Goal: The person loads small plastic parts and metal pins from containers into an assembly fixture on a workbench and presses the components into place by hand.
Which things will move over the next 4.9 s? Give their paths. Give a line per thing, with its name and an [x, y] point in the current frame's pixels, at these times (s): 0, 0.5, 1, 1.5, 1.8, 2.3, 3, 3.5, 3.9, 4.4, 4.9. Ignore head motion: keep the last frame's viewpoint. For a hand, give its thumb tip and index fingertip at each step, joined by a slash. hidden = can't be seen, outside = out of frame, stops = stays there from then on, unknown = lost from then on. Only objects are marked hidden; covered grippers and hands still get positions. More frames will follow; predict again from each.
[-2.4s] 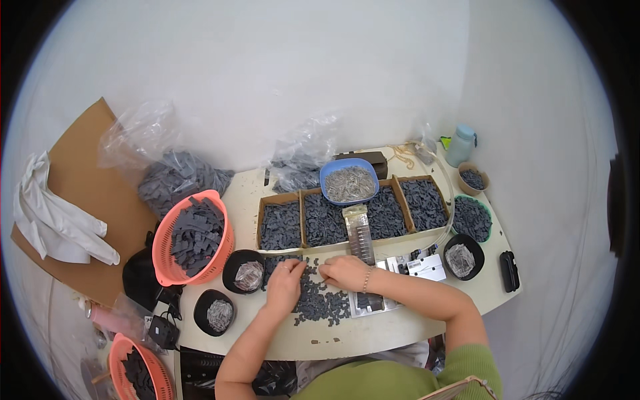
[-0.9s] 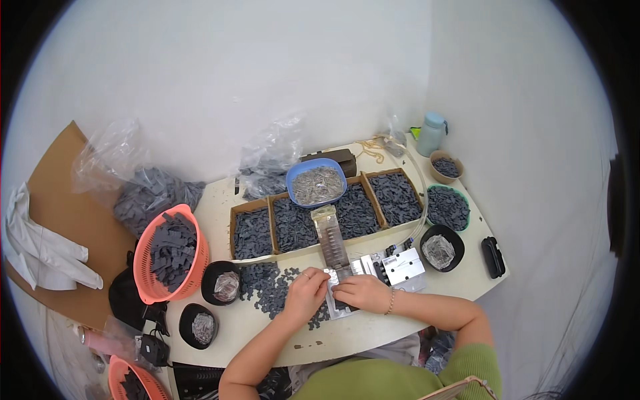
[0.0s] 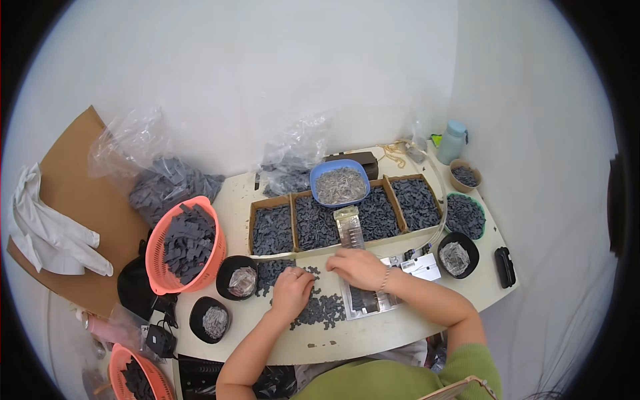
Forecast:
left hand: [309, 283]/[312, 280] [325, 279]/[326, 276] [344, 277]/[342, 276] [349, 293]/[349, 278] [323, 286]/[328, 277] [328, 273]/[327, 272] [216, 311]/[213, 308] [211, 313]/[208, 312] [284, 310]/[282, 310] [364, 312]/[363, 305] [335, 310]/[333, 294]
right hand: [336, 272]/[334, 271] [359, 295]/[355, 283] [355, 295]/[354, 285] [454, 226]/[454, 221] [457, 227]/[459, 224] [436, 230]/[432, 224] [355, 280]/[354, 274] [365, 284]/[354, 272] [452, 258]/[453, 252] [460, 259]/[463, 256] [368, 300]/[369, 296]

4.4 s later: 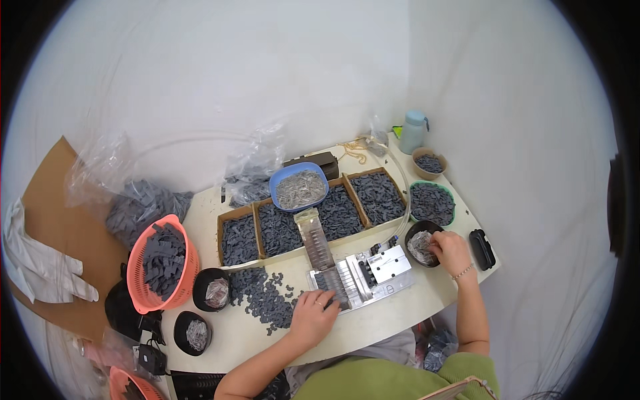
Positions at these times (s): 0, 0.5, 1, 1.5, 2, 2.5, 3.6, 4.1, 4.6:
left hand: [338, 311]/[336, 304] [309, 313]/[304, 297] [278, 362]/[279, 366] outside/[313, 395] [284, 369]/[285, 359] [215, 293]/[212, 289] [330, 308]/[336, 297] [328, 302]/[322, 279] [330, 297]/[325, 275]
right hand: [431, 247]/[434, 244] [340, 299]/[340, 295] [349, 298]/[344, 293] [352, 305]/[343, 293] [317, 207]/[315, 203] [309, 202]/[311, 199] [325, 237]/[325, 236] [338, 283]/[333, 276] [347, 287]/[335, 275]

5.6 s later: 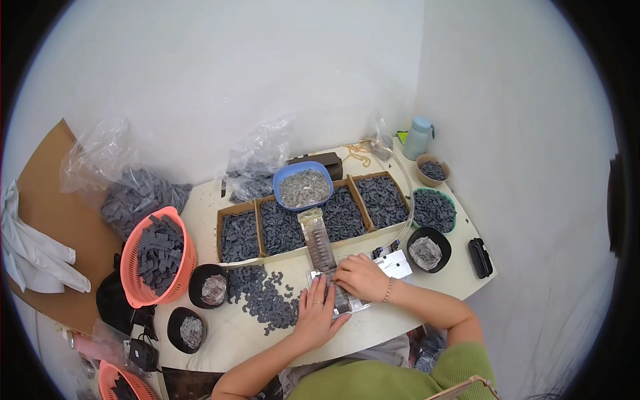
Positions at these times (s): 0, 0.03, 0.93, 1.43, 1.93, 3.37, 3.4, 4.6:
hinged metal fixture lid: [317, 240] [317, 240] [325, 255] [332, 289] [322, 256] [317, 240] stops
left hand: [347, 317]/[332, 286] [347, 317]/[331, 285] [313, 301]/[301, 278] [305, 308]/[300, 288] [324, 321]/[325, 304] [239, 248]/[240, 245] [238, 245]/[238, 243] [330, 325]/[328, 309]
right hand: [342, 284]/[336, 276] [340, 284]/[336, 277] [326, 249]/[326, 228] [342, 338]/[332, 324] [331, 254]/[328, 238] [374, 231]/[369, 226] [368, 238]/[364, 232] [336, 306]/[331, 302]

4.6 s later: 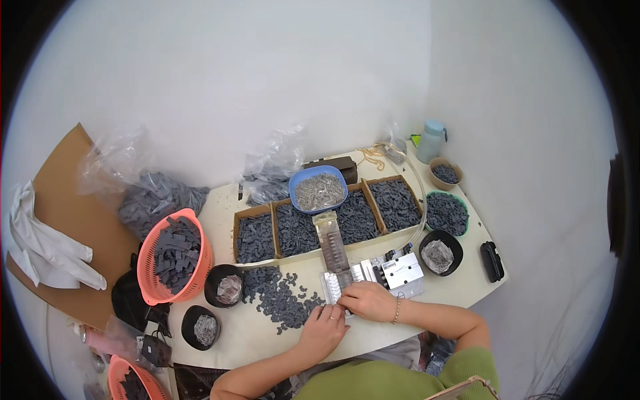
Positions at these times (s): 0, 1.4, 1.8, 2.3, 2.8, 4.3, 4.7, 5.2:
left hand: [342, 326]/[341, 310] [335, 306]/[336, 301] [337, 317]/[340, 303] [322, 306]/[325, 293] [305, 280]/[300, 277] [324, 282]/[321, 281] [339, 299]/[337, 288] [292, 300]/[296, 295]
right hand: [348, 307]/[343, 304] [352, 233]/[348, 230] [346, 235]/[348, 229] [349, 293]/[344, 289] [347, 314]/[339, 304] [349, 298]/[342, 292] [352, 280]/[345, 279] [314, 281]/[310, 281]

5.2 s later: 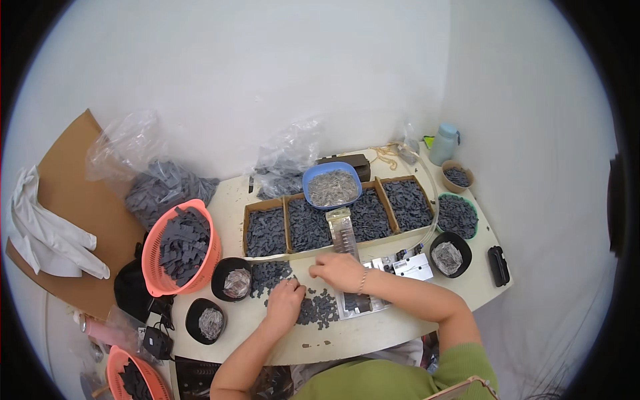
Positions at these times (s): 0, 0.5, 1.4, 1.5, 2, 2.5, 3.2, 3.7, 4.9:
left hand: [299, 295]/[304, 290] [334, 282]/[337, 277] [341, 284]/[345, 278] [339, 285]/[344, 279] [336, 301]/[347, 285] [228, 304]/[225, 297] [214, 313]/[211, 312] [201, 316]/[198, 315] [308, 287]/[305, 276]
right hand: [322, 277]/[319, 277] [347, 295]/[349, 284] [445, 226]/[446, 222] [448, 215]/[451, 210] [349, 275]/[348, 270] [349, 287]/[348, 279] [442, 263]/[441, 256] [451, 250]/[449, 248] [378, 309]/[367, 301]

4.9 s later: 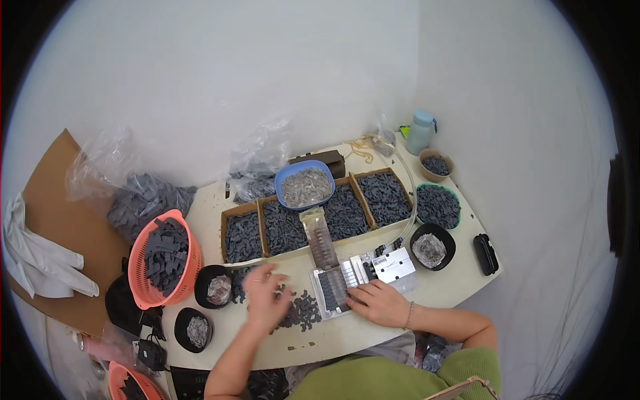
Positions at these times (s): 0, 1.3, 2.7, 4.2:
left hand: [288, 290]/[285, 280] [321, 302]/[321, 298] [329, 305]/[326, 285] [348, 323]/[336, 291]
right hand: [362, 307]/[350, 300] [318, 187]/[318, 187] [349, 285]/[341, 276] [351, 287]/[337, 272]

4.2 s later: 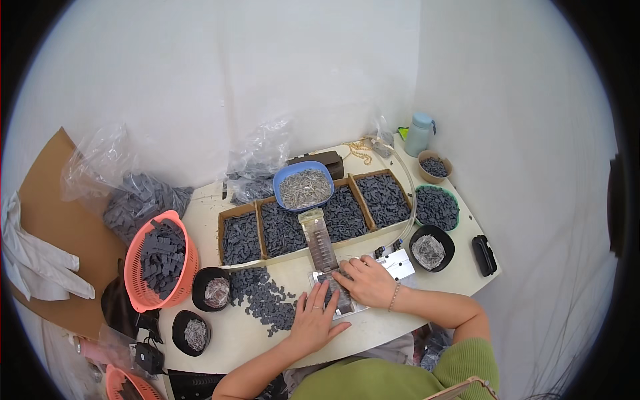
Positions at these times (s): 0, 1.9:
left hand: [348, 325]/[336, 292] [320, 316]/[301, 286]
right hand: [350, 288]/[337, 273] [316, 224]/[320, 211]

